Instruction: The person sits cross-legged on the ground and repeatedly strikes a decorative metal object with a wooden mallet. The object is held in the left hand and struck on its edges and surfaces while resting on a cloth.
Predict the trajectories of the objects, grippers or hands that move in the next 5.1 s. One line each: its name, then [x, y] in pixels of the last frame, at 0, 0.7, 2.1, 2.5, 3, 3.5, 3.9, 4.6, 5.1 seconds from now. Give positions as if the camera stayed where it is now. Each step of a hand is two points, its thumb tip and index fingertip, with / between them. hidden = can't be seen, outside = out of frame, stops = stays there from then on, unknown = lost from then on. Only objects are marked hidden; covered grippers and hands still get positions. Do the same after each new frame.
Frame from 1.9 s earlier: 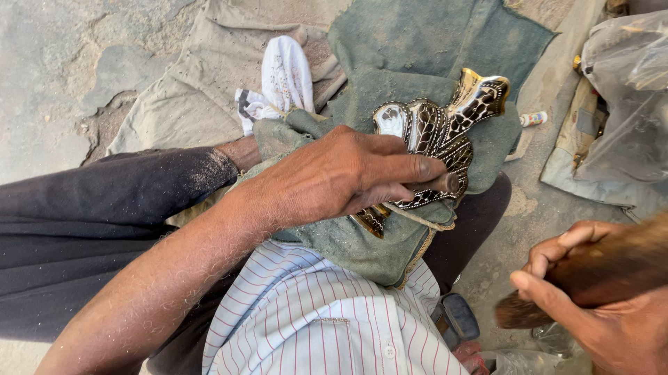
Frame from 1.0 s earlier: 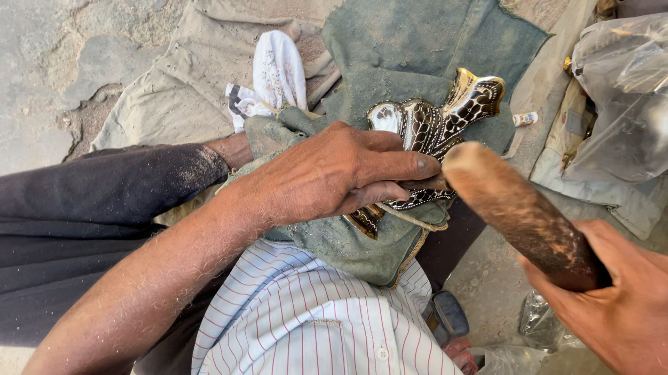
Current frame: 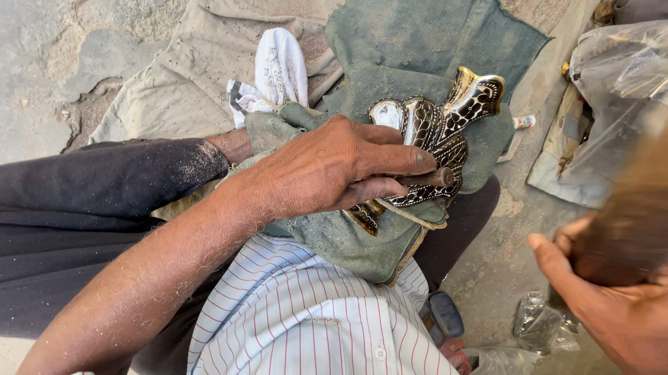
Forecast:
wooden mallet stick: [629, 219] [554, 214] [581, 199] [554, 210] [640, 233] [638, 220] [533, 209] [612, 236] [589, 138]
small metal chisel: [430, 178] [428, 176] [430, 176] [427, 172] [425, 158] [433, 168] [427, 172] [415, 137] [415, 130]
engraved black and brass vase: [430, 140] [430, 136] [432, 136] [432, 133] [432, 138] [428, 131] [424, 134] [426, 154] [425, 151]
left hand: [408, 196]/[438, 167] [409, 194]/[438, 164] [407, 197]/[437, 169] [407, 193]/[436, 162] [413, 188]/[441, 148] [415, 190]/[450, 158] [412, 193]/[445, 162] [405, 172]/[423, 122] [402, 166]/[418, 116]
right hand: [545, 254]/[558, 250] [550, 260]/[553, 240] [539, 251]/[540, 227] [538, 251]/[559, 233] [556, 246]/[580, 251] [541, 257]/[552, 245] [549, 252]/[563, 255] [558, 266]/[602, 209] [605, 215]/[585, 199]

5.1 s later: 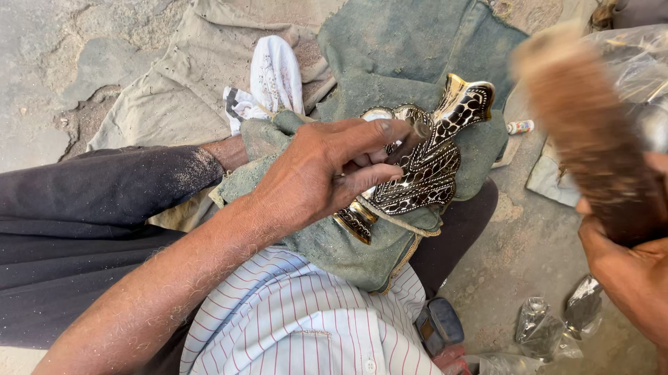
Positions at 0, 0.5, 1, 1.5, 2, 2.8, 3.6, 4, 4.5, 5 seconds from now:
wooden mallet stick: [590, 141] [571, 170] [652, 200] [651, 142] [561, 163] [570, 191] [545, 204] [551, 204] [627, 219] [552, 198]
small metal chisel: [407, 142] [412, 152] [410, 151] [410, 156] [408, 171] [424, 156] [426, 175] [430, 174] [434, 171] [427, 169]
engraved black and brass vase: [417, 162] [418, 166] [413, 167] [414, 171] [419, 152] [417, 172] [419, 178] stops
left hand: [395, 178]/[410, 128] [400, 183]/[414, 138] [398, 180]/[416, 135] [398, 183]/[416, 139] [402, 192]/[422, 152] [405, 187]/[431, 144] [410, 197]/[438, 160] [410, 199]/[445, 156] stops
right hand: [608, 219]/[588, 203] [593, 207]/[573, 178] [605, 198]/[607, 196] [609, 207]/[616, 210] [574, 227]/[585, 202] [579, 249]/[579, 210] [568, 240]/[567, 209] [569, 235]/[575, 201] [572, 216]/[586, 201] [564, 223]/[586, 198]

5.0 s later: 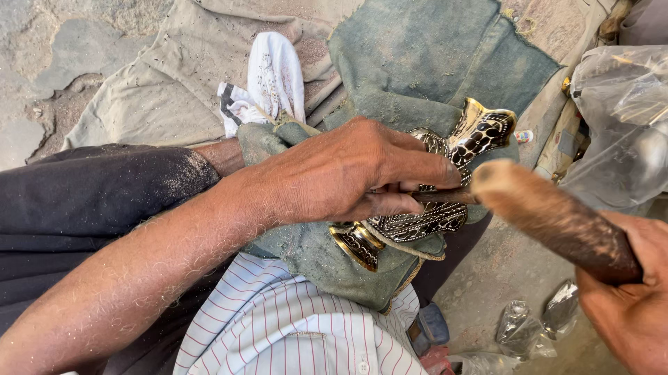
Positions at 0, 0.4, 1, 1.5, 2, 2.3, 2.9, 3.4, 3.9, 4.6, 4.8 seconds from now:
wooden mallet stick: [556, 221] [555, 219] [586, 212] [607, 192] [639, 237] [566, 206] [559, 207] [618, 182] [557, 206] [627, 209] [632, 227]
small metal chisel: [444, 196] [440, 193] [451, 188] [449, 187] [453, 186] [449, 185] [443, 184] [442, 183] [436, 183] [440, 187] [445, 185]
left hand: [427, 222]/[464, 179] [425, 218]/[457, 178] [433, 211]/[469, 172] [428, 210]/[463, 170] [434, 212]/[467, 170] [424, 210]/[457, 168] [420, 203]/[450, 165] [428, 205]/[457, 171] [430, 206]/[461, 166] [427, 211]/[463, 174] [415, 209]/[453, 173]
right hand: [566, 247]/[590, 224] [565, 240]/[583, 213] [582, 248]/[597, 230] [587, 239]/[597, 224] [580, 238]/[586, 230] [582, 227]/[603, 201] [588, 236]/[594, 219] [598, 214]/[598, 199] [575, 241]/[590, 214] [578, 233]/[594, 218] [585, 232]/[612, 197]

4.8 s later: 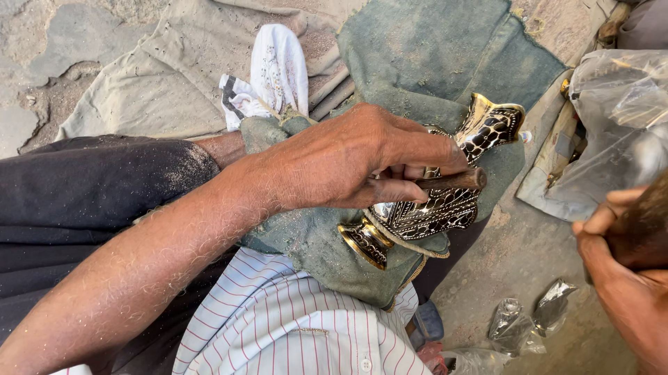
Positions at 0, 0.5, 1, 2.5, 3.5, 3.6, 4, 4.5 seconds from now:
wooden mallet stick: [642, 229] [611, 292] [603, 312] [619, 269] [545, 323] [544, 328] [536, 257] [485, 254]
small metal chisel: [453, 180] [436, 151] [437, 183] [430, 168] [148, 125] [226, 155] [479, 196] [500, 210]
engraved black and brass vase: [438, 195] [429, 184] [427, 194] [424, 183] [396, 177] [396, 177] [411, 147] [388, 132]
left hand: [421, 204]/[461, 167] [409, 190]/[432, 142] [416, 212]/[444, 169] [407, 199]/[428, 156] [156, 143]/[153, 122] [257, 176]/[252, 156] [469, 232]/[489, 197] [482, 224]/[510, 198]
right hand: [593, 233]/[622, 198] [545, 278]/[564, 264] [525, 289]/[582, 279] [570, 244]/[595, 256] [412, 270]/[447, 270] [414, 273]/[447, 274] [438, 277]/[466, 257] [432, 283]/[446, 269]

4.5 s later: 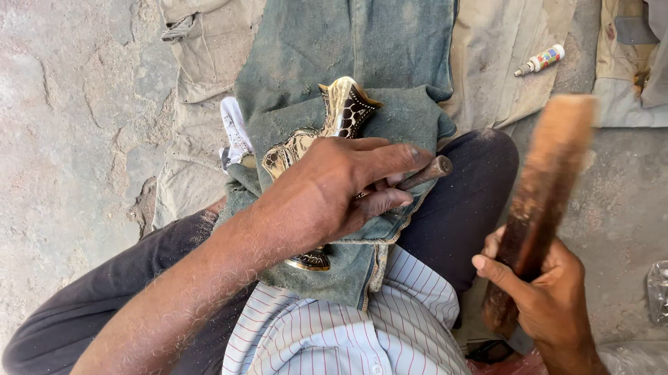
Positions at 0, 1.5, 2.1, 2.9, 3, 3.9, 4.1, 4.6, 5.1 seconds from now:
wooden mallet stick: [541, 208] [558, 265] [491, 243] [551, 258] [489, 240] [531, 236] [547, 240] [512, 228] [562, 235]
small metal chisel: [423, 174] [442, 215] [436, 212] [435, 210] [434, 210] [436, 206] [437, 204] stops
engraved black and brass vase: [318, 146] [310, 148] [306, 146] [305, 145] [305, 146] [308, 142] stops
left hand: [407, 197]/[431, 157] [426, 195]/[464, 198] [419, 198]/[454, 196] [420, 203]/[455, 200] [423, 203]/[458, 200] [417, 206]/[457, 194] [415, 204]/[460, 195] [415, 203]/[466, 191] [418, 201]/[465, 187]
right hand: [478, 262]/[491, 241] [476, 276]/[492, 256] [468, 278]/[484, 259] [464, 270]/[482, 257] [465, 271]/[477, 262] [469, 267]/[482, 264] [474, 265]/[486, 261] [479, 264]/[491, 256] [475, 255]/[492, 249]

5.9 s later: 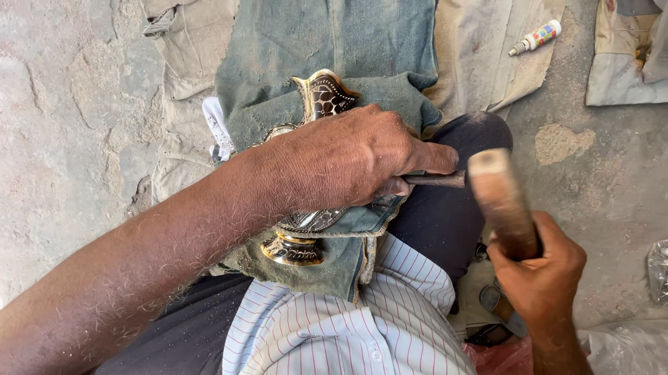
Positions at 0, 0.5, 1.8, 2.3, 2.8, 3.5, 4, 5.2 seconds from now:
wooden mallet stick: [505, 206] [555, 207] [536, 197] [590, 225] [512, 226] [577, 223] [508, 217] [486, 228]
small metal chisel: [434, 180] [435, 177] [439, 173] [445, 186] [449, 193] [444, 186] [445, 186] [403, 172]
engraved black and brass vase: [303, 125] [303, 125] [314, 206] [318, 208] [317, 207] [316, 209] [316, 207] [321, 123]
left hand: [415, 179]/[466, 159] [415, 172]/[457, 156] [422, 192]/[479, 158] [417, 204]/[472, 174] [418, 207]/[472, 182] [417, 205]/[469, 176] [417, 206]/[470, 174] [392, 200]/[408, 161]
right hand: [494, 237]/[503, 228] [490, 238]/[503, 227] [499, 237]/[514, 228] [498, 246]/[511, 236] [488, 251]/[500, 244] [485, 244]/[497, 239] [487, 242]/[499, 236] [455, 247]/[466, 232]

